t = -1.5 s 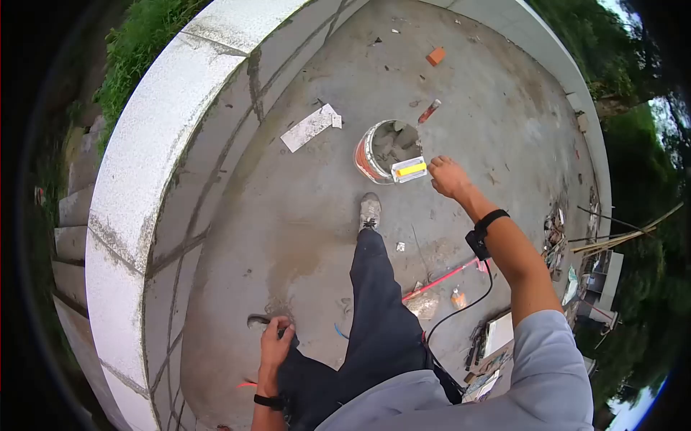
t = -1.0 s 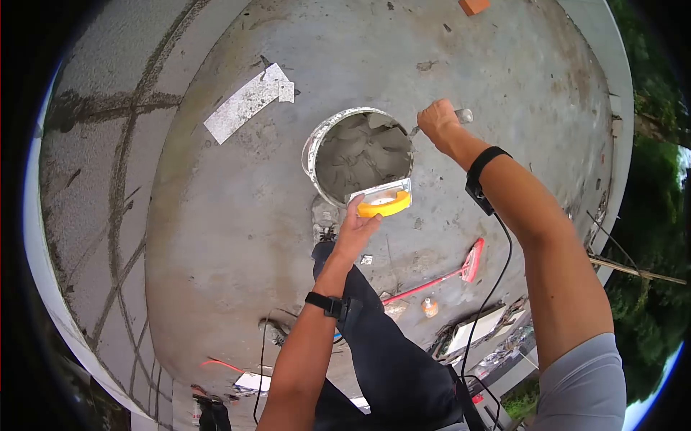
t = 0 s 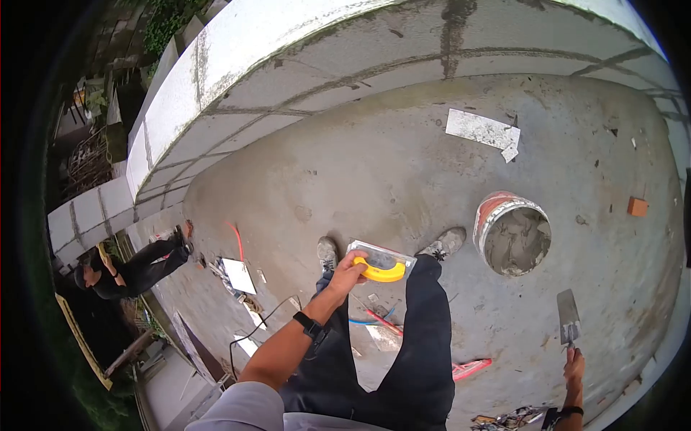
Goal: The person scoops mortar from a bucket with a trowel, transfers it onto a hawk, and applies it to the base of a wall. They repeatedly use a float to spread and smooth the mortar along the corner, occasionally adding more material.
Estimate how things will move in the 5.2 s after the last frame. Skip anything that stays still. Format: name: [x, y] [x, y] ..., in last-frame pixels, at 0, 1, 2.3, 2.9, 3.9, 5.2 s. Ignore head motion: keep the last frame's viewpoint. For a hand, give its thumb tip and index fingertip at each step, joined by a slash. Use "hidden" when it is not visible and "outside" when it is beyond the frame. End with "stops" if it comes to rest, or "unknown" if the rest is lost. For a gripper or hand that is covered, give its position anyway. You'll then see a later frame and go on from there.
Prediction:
plastering float with yellow handle: [381, 264] [291, 228] [291, 225] [310, 230] [543, 327] [431, 272]
steel trowel with reddish wooden handle: [569, 325] [301, 124] [295, 138] [317, 173] [542, 287] [557, 268]
left hand: [368, 266]/[370, 257] [304, 242]/[308, 231] [304, 238]/[310, 228] [325, 241]/[331, 238] [488, 318]/[489, 314] [384, 251]/[379, 225]
right hand: [569, 346]/[570, 352] [331, 140]/[326, 128] [322, 149]/[323, 141] [339, 235]/[353, 226] [485, 330]/[481, 320] [544, 288]/[546, 284]

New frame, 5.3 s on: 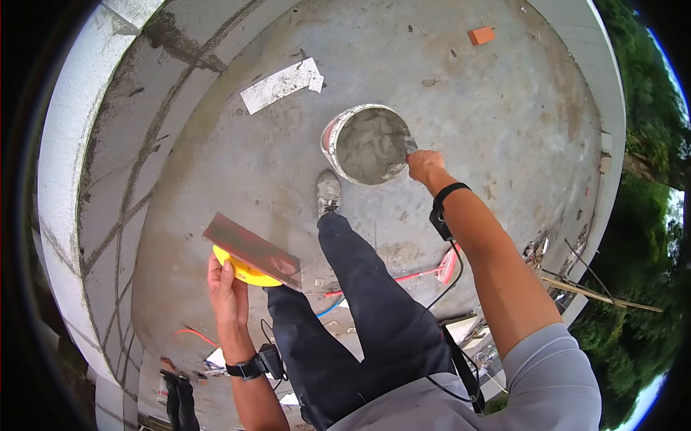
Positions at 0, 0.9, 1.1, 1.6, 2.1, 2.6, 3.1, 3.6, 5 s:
plastering float with yellow handle: [253, 254] [279, 243] [289, 225] [376, 218] [246, 304] [194, 415] [186, 415] [195, 409] [204, 386]
steel trowel with reddish wooden handle: [406, 148] [381, 150] [397, 163] [420, 192] [352, 259] [244, 428] [194, 389] [199, 407] [196, 385]
left hand: [231, 261]/[226, 243] [257, 234]/[274, 227] [274, 217]/[290, 212] [324, 185]/[371, 159] [244, 391]/[265, 378] [171, 416]/[155, 391] [217, 430]/[205, 417] [188, 410]/[178, 392] [211, 392]/[204, 385]
right hand: [416, 168]/[414, 164] [415, 178]/[409, 165] [435, 199]/[431, 185] [436, 265]/[449, 249] [377, 300]/[375, 293] outside/[321, 423] [239, 417]/[219, 394] [207, 419]/[205, 410] [205, 392]/[208, 384]

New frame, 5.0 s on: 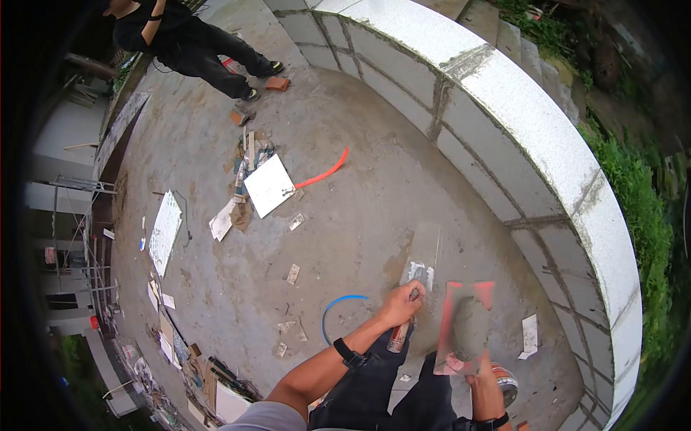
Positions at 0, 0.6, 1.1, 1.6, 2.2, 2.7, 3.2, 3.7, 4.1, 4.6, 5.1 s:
plastering float with yellow handle: [464, 328] [492, 277] [487, 171] [370, 67] [266, 57] [286, 41] [314, 39] [317, 73] [314, 74] [326, 70] [344, 74]
steel trowel with reddish wooden handle: [419, 274] [402, 250] [433, 177] [355, 107] [261, 84] [257, 60] [298, 76] [316, 99] [312, 101] [292, 102] [299, 100]
left hand: [420, 306]/[425, 293] [401, 293]/[396, 288] [429, 215]/[425, 210] [347, 135]/[347, 137] [245, 102]/[248, 105] [250, 73]/[251, 75] [292, 86]/[289, 88] [310, 109]/[311, 108] [304, 111]/[304, 111] [293, 110]/[291, 111] [298, 108]/[296, 108]
right hand: [469, 336]/[459, 329] [494, 290]/[486, 281] [486, 181]/[481, 184] [364, 67]/[386, 64] [266, 49]/[286, 43] [283, 40]/[296, 36] [312, 37]/[315, 45] [315, 74]/[318, 79] [311, 76]/[316, 78] [322, 77]/[326, 74] [339, 81]/[343, 78]

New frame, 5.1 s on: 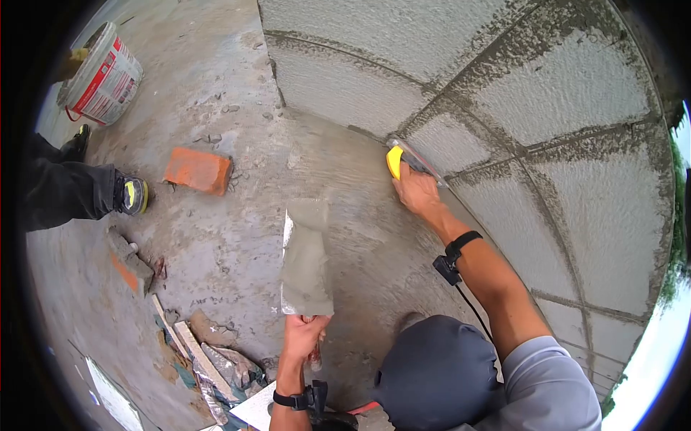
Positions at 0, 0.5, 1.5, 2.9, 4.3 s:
plastering float with yellow handle: [408, 161] [385, 158] [399, 182] [426, 178] [451, 194]
steel trowel with reddish wooden handle: [308, 272] [316, 269] [345, 261] [336, 261] [371, 262]
left hand: [327, 314]/[322, 316] [338, 311]/[333, 313] [348, 299]/[346, 301] [346, 302]/[343, 300] [367, 300]/[363, 304]
right hand: [395, 182]/[405, 173] [371, 180]/[382, 169] [386, 211]/[391, 196] [406, 192]/[419, 185] [432, 207]/[443, 202]

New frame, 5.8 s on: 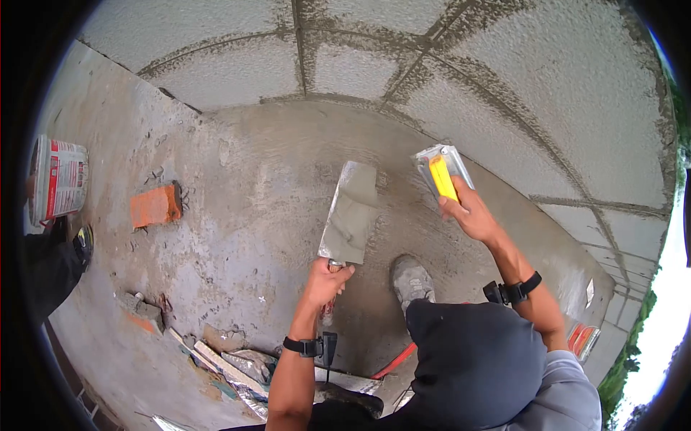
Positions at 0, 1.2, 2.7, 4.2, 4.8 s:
plastering float with yellow handle: [444, 177] [442, 144] [472, 197] [480, 238] [465, 160]
steel trowel with reddish wooden handle: [347, 227] [358, 244] [366, 249] [417, 264] [395, 250]
left hand: [353, 269]/[347, 273] [356, 284]/[348, 293] [369, 292]/[359, 294] [399, 297]/[391, 289] [384, 289]/[373, 296]
right hand: [439, 200]/[446, 192] [427, 163]/[437, 156] [466, 205]/[470, 203] [478, 267]/[472, 251] [451, 176]/[459, 171]

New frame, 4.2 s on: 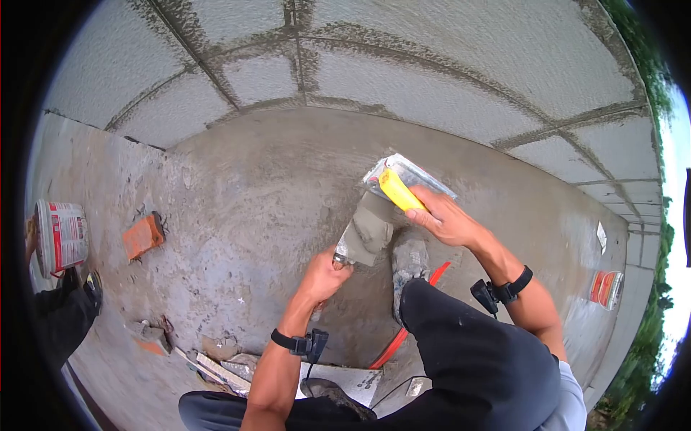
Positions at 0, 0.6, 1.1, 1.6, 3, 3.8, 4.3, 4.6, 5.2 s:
plastering float with yellow handle: [405, 185] [398, 123] [442, 138] [411, 129] [467, 179] [490, 148] [420, 132] [480, 154] [507, 178]
steel trowel with reddish wooden handle: [364, 234] [341, 225] [344, 233] [335, 227] [414, 230] [406, 222] [390, 226] [397, 226] [441, 199]
left hand: [351, 269]/[344, 264] [337, 266]/[327, 274] [338, 274]/[328, 283] [336, 267]/[329, 273] [402, 270]/[394, 271] [416, 259]/[412, 266] [409, 261]/[405, 264] [414, 261]/[412, 265] [452, 237]/[445, 240]
right hand: [407, 214]/[405, 202] [387, 142]/[396, 135] [426, 154]/[435, 149] [397, 146]/[407, 141] [459, 201]/[462, 194] [481, 166]/[487, 159] [410, 150]/[419, 145] [468, 166]/[478, 163] [518, 198]/[509, 192]

